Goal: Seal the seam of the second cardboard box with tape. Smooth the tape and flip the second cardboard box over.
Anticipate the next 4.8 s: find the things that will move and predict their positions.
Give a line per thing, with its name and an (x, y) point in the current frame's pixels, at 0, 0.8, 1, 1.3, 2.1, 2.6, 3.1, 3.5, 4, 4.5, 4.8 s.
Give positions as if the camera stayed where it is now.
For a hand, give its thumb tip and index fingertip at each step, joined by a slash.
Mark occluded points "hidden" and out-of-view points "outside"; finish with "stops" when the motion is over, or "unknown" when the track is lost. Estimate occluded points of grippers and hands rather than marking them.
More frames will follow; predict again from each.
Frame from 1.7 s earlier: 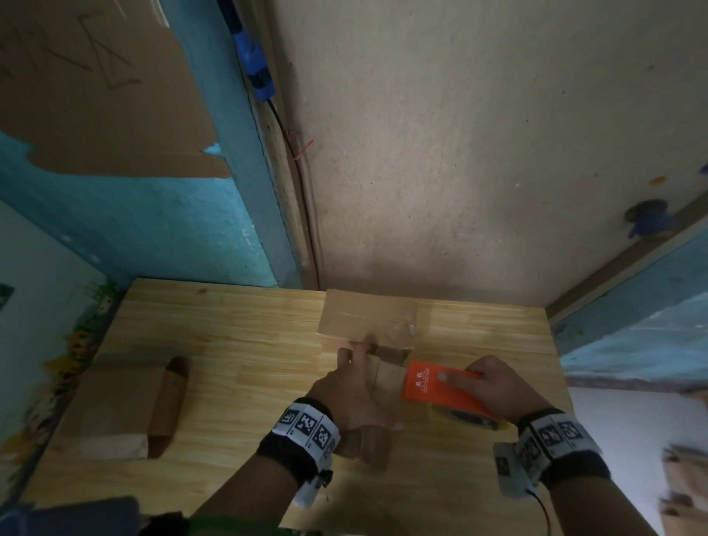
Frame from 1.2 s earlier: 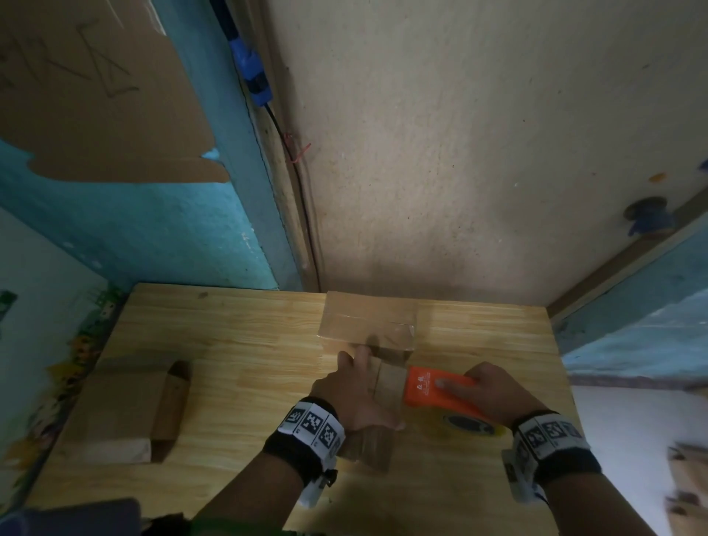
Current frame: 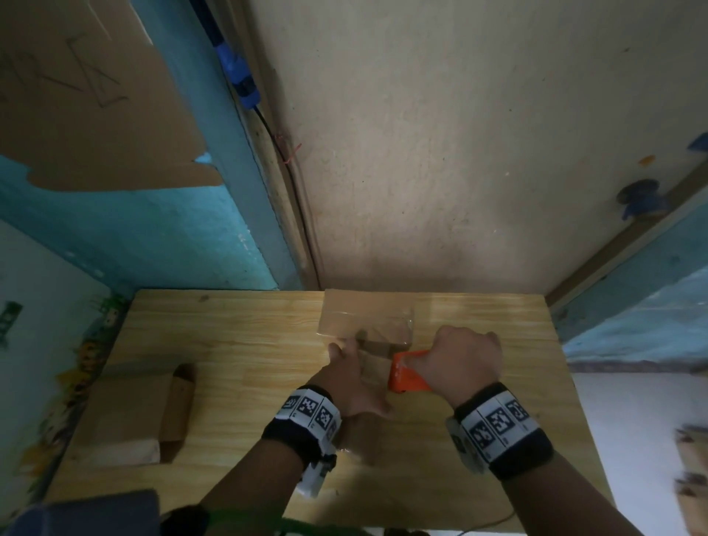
orange tape dispenser: (414, 372) (405, 381) (398, 379) (417, 397) (430, 423) (461, 419) stops
small cardboard box: (366, 403) (363, 414) (361, 413) (363, 407) (361, 418) (357, 425) (363, 419) (366, 426) (360, 400) (362, 397) (366, 395)
taped cardboard box: (366, 318) (366, 318) (366, 318) (366, 318) (366, 318) (366, 318) (359, 341) (365, 326) (373, 317) stops
left hand: (392, 417)/(354, 336) (396, 413)/(357, 353) (384, 412)/(349, 352) (390, 420)/(359, 346) (392, 435)/(360, 351) (384, 437)/(359, 363) (383, 444)/(377, 379) (381, 455)/(375, 397) (382, 415)/(357, 338) (380, 421)/(367, 344) (379, 423)/(373, 344)
right hand: (400, 349)/(438, 355) (398, 362)/(433, 378) (394, 358)/(425, 376) (412, 384)/(438, 398) (411, 415)/(446, 434) (402, 394)/(392, 382) (394, 377)/(390, 352) (402, 354)/(409, 313) (407, 351)/(410, 319) (366, 365)/(357, 364) (370, 366)/(359, 371)

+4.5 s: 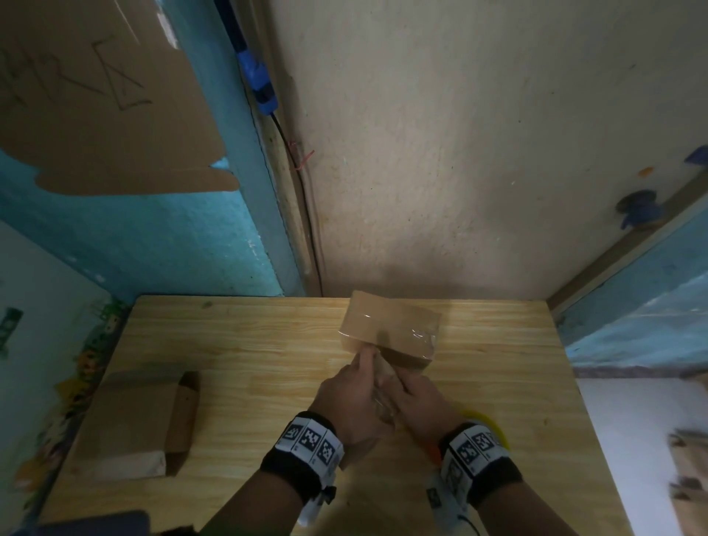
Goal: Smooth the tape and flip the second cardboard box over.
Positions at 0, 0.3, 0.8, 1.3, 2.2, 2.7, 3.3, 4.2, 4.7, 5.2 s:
orange tape dispenser: (476, 427) (476, 427) (476, 427) (476, 427) (434, 439) (449, 431) (441, 420) (425, 409) (417, 404) (413, 404)
small cardboard box: (376, 404) (380, 402) (372, 386) (365, 387) (352, 382) (364, 381) (368, 379) (367, 372) stops
left hand: (396, 429)/(379, 351) (394, 431)/(386, 351) (379, 429)/(335, 338) (369, 430)/(311, 359) (354, 419)/(314, 372) (366, 417)/(329, 351) (362, 422)/(361, 361) (385, 410)/(348, 360) (358, 384)/(364, 373) (356, 383)/(316, 354)
right hand: (380, 372)/(369, 371) (383, 373)/(372, 378) (397, 361)/(389, 391) (396, 361)/(387, 393) (417, 406)/(441, 428) (427, 429)/(444, 428) (449, 412)/(467, 424) (429, 392)/(434, 378) (426, 388)/(422, 372) (418, 394)/(417, 379)

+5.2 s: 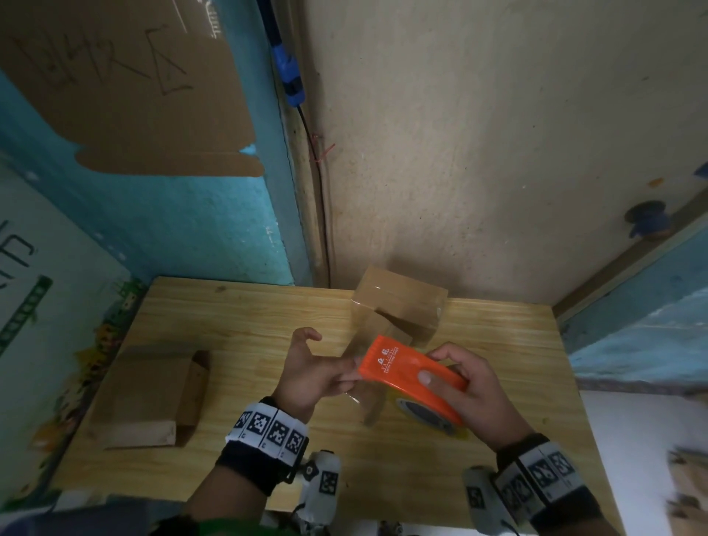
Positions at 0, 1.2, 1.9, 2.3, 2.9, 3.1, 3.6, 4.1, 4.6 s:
orange tape dispenser: (418, 382) (415, 422) (412, 438) (406, 436) (406, 440) (403, 439) (402, 436) (422, 436) (418, 450)
small cardboard box: (370, 356) (370, 356) (370, 356) (370, 356) (370, 356) (370, 356) (371, 360) (367, 368) (361, 386)
left hand: (363, 365)/(326, 336) (317, 360)/(291, 353) (326, 368)/(297, 362) (323, 370)/(295, 364) (331, 377)/(324, 374) (322, 382)/(324, 370) (355, 409)/(377, 364) (352, 390)/(372, 373) (343, 425)/(365, 400)
right hand: (423, 375)/(423, 363) (414, 404)/(432, 423) (411, 422)/(421, 447) (405, 419)/(417, 445) (403, 424)/(424, 452) (401, 422)/(422, 450) (402, 422)/(420, 447) (423, 422)/(430, 441) (417, 434)/(429, 451)

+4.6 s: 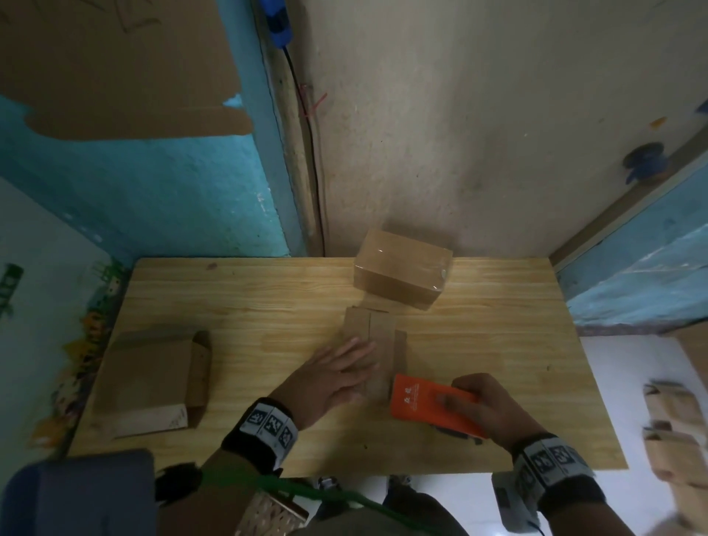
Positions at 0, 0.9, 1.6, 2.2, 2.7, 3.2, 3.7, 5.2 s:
orange tape dispenser: (437, 407) (461, 402) (411, 379) (451, 355) (458, 372) (477, 377) stops
small cardboard box: (373, 351) (376, 352) (375, 351) (374, 354) (374, 354) (371, 349) (371, 348) (368, 329)
left hand: (359, 391)/(379, 365) (361, 386)/(381, 359) (365, 386)/(383, 361) (362, 394)/(380, 359) (363, 389)/(379, 352) (359, 390)/(378, 350) (343, 387)/(377, 354) (330, 367)/(344, 352)
right hand: (436, 392)/(446, 407) (451, 397)/(468, 398) (397, 368)/(418, 372) (446, 363)/(471, 377) (437, 351)/(445, 359) (377, 398)/(396, 409) (383, 386)/(394, 393) (370, 368)/(378, 377)

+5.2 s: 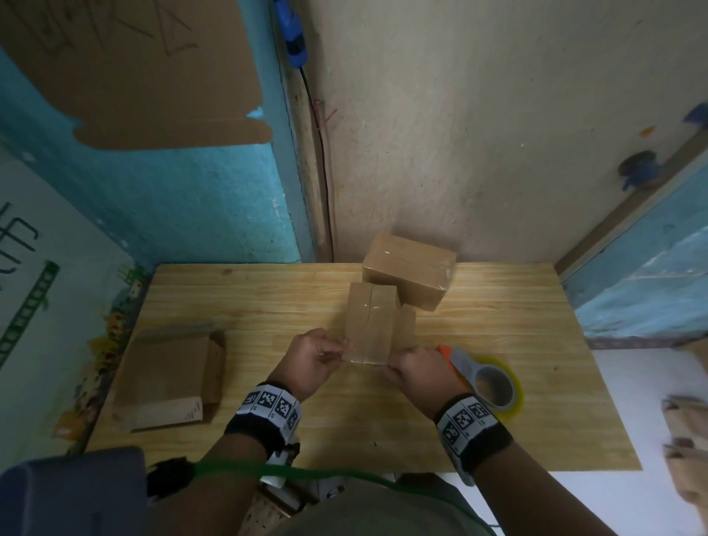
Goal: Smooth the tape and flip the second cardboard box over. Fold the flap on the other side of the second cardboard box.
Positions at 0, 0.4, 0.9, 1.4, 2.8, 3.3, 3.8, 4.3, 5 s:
small cardboard box: (376, 324) (372, 305) (382, 303) (393, 275) (419, 274) (418, 284) (412, 289) (419, 290) (413, 294)
left hand: (340, 362)/(353, 347) (358, 364)/(362, 333) (379, 369)/(389, 342) (367, 336)/(346, 295) (372, 348)/(363, 364) (369, 359)/(380, 329) (380, 361)/(350, 295) (363, 350)/(325, 293) (369, 351)/(360, 328)
right hand: (379, 361)/(386, 371) (369, 368)/(403, 377) (377, 352)/(408, 369) (382, 370)/(380, 357) (409, 315)/(401, 319) (389, 334)/(396, 342) (379, 365)/(399, 332) (367, 365)/(423, 305) (385, 353)/(399, 319)

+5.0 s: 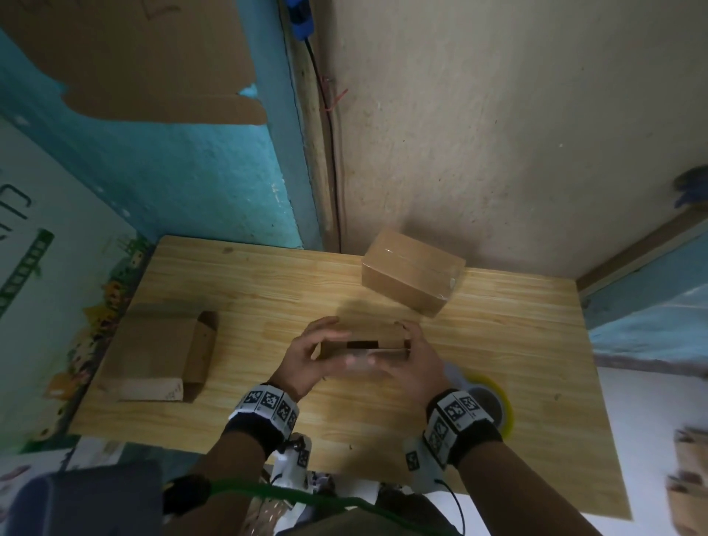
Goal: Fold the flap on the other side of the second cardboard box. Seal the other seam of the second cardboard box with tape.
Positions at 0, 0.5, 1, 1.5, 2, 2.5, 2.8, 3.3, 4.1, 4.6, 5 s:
orange tape dispenser: (478, 398) (447, 405) (457, 389) (441, 329) (386, 350) (388, 350) (386, 348) (380, 343) (375, 343) (360, 343) (353, 347)
small cardboard box: (364, 349) (361, 357) (358, 358) (362, 347) (355, 366) (355, 366) (355, 366) (355, 366) (355, 366) (360, 367) (362, 370)
left hand: (352, 358)/(348, 331) (330, 345)/(342, 328) (334, 340)/(333, 318) (339, 339)/(336, 321) (321, 319)/(326, 311) (342, 335)/(354, 334) (334, 339)/(351, 332) (325, 338)/(312, 319) (307, 345)/(280, 329) (314, 346)/(316, 343) (315, 339)/(317, 338)
right hand: (371, 361)/(392, 325) (427, 357)/(434, 364) (432, 378)/(450, 392) (464, 308)/(467, 342) (386, 322)/(409, 350) (386, 323)/(406, 350) (386, 324)/(405, 350) (382, 321)/(406, 351) (374, 319)/(408, 347) (355, 318)/(389, 341) (346, 321)/(385, 340)

